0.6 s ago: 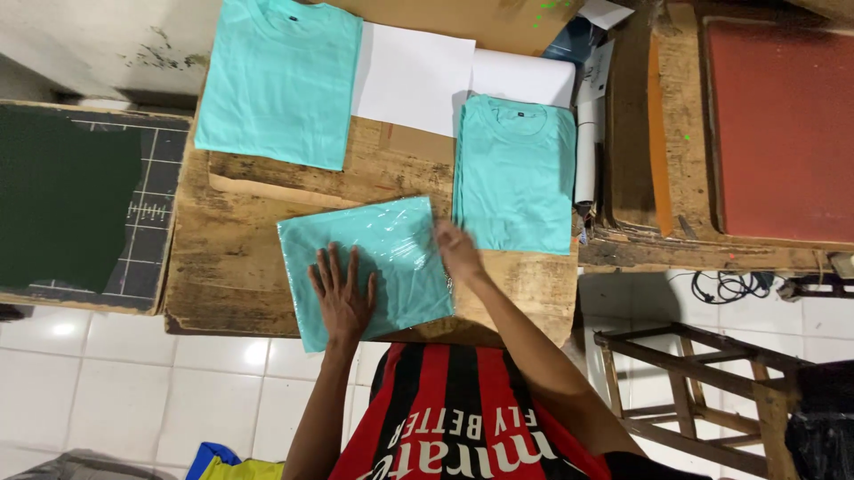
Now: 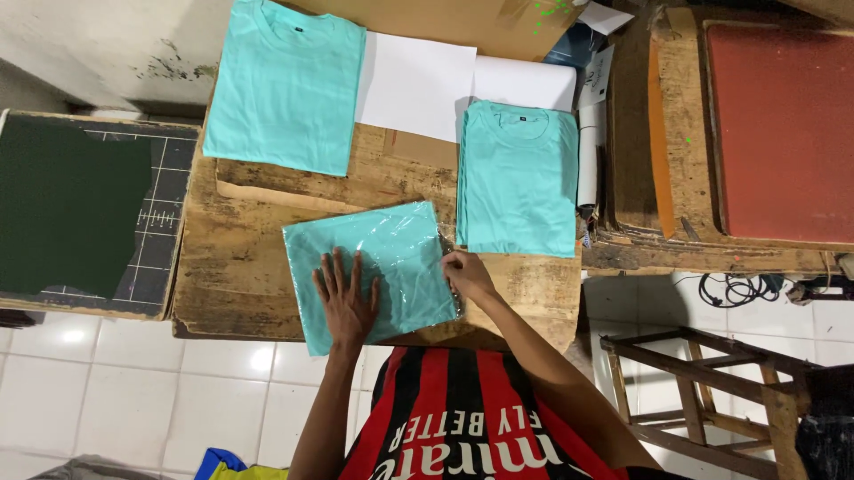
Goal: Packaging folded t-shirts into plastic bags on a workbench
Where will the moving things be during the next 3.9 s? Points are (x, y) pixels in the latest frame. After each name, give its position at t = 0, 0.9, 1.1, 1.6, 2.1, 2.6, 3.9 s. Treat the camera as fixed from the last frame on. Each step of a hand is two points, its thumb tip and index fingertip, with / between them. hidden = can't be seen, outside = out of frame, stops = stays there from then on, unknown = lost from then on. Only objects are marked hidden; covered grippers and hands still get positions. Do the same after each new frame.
folded turquoise t-shirt: (371, 276) (366, 276) (363, 278) (377, 277) (537, 144) (513, 204) (580, 155)
clear plastic bag: (372, 276) (368, 276) (365, 278) (372, 277) (352, 262) (341, 257) (352, 259)
left hand: (377, 278)/(358, 252) (351, 282)/(327, 260) (351, 284)/(327, 262) (348, 283)/(326, 262) (327, 283)/(297, 261) stops
right hand: (445, 266)/(440, 265) (430, 268)/(438, 258) (417, 274)/(428, 267) (438, 264)/(445, 265) (590, 133)/(593, 107) (492, 270)/(490, 256) (588, 173)/(596, 162)

